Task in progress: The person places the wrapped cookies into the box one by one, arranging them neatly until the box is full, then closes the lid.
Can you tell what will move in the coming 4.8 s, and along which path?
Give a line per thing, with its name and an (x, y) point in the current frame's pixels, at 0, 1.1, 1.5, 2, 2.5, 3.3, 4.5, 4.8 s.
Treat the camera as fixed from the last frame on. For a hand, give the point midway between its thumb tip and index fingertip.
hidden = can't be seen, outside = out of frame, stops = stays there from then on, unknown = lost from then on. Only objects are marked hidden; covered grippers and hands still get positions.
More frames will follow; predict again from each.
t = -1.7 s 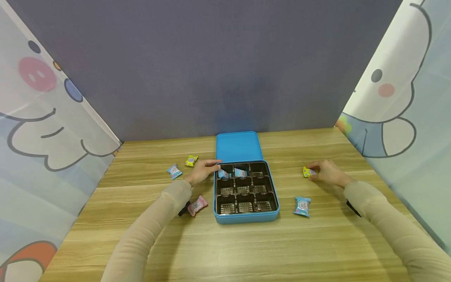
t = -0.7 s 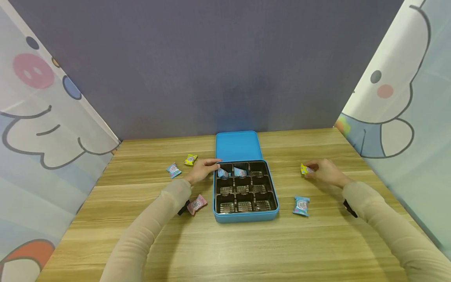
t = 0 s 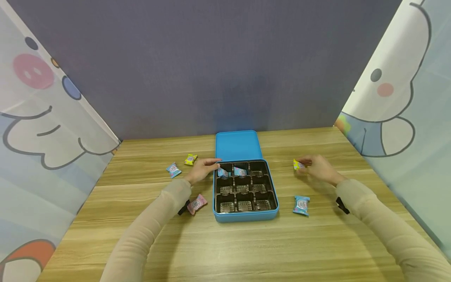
yellow wrapped cookie: (299, 165) (280, 159) (276, 157) (267, 157) (264, 157) (259, 160) (256, 164) (256, 165)
right hand: (300, 167) (281, 160) (276, 159) (266, 158) (262, 158) (257, 162) (254, 166) (254, 167)

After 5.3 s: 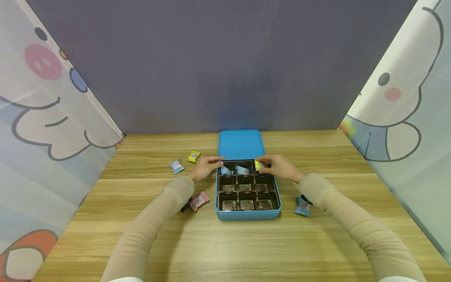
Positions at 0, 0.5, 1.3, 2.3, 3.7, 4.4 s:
right hand: (258, 167) (258, 167) (260, 164) (281, 169) (302, 206) (301, 200)

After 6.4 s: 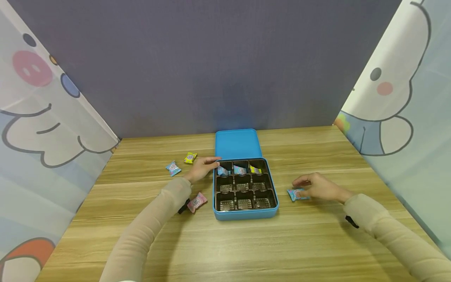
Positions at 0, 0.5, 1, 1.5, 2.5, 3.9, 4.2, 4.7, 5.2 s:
light blue wrapped cookie: (298, 194) (297, 194) (297, 194) (297, 193) (296, 191) (289, 176) (287, 173) (282, 169) (274, 166)
right hand: (297, 192) (297, 197) (296, 198) (296, 199) (296, 197) (288, 179) (286, 175) (281, 171) (273, 168)

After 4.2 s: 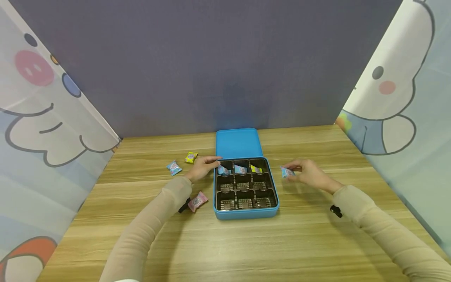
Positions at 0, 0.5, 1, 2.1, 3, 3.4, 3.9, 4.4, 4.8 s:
light blue wrapped cookie: (288, 172) (283, 168) (275, 165) (256, 167) (240, 172) (236, 176) (230, 177) (224, 179) (223, 181)
right hand: (287, 175) (282, 170) (274, 168) (253, 169) (237, 175) (232, 180) (226, 181) (221, 184) (220, 185)

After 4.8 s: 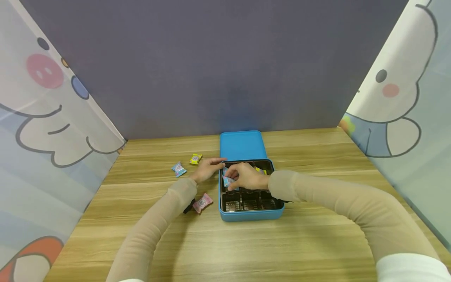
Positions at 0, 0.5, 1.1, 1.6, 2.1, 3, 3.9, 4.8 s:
left hand: (225, 163) (225, 163) (225, 162) (225, 162) (225, 163) (225, 163) (218, 164) (205, 174)
right hand: (225, 186) (225, 186) (227, 186) (228, 185) (235, 180) (251, 179) (268, 174) (275, 159)

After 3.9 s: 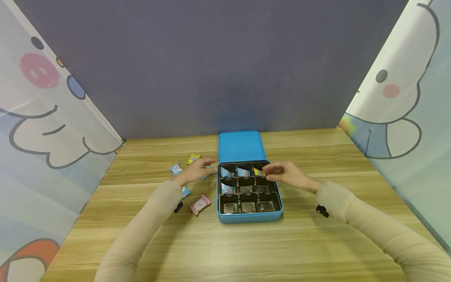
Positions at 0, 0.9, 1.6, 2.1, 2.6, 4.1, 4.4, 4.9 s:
left hand: (216, 166) (203, 176) (200, 184) (197, 185) (192, 174) (191, 159) stops
right hand: (266, 175) (274, 161) (261, 161) (258, 163) stops

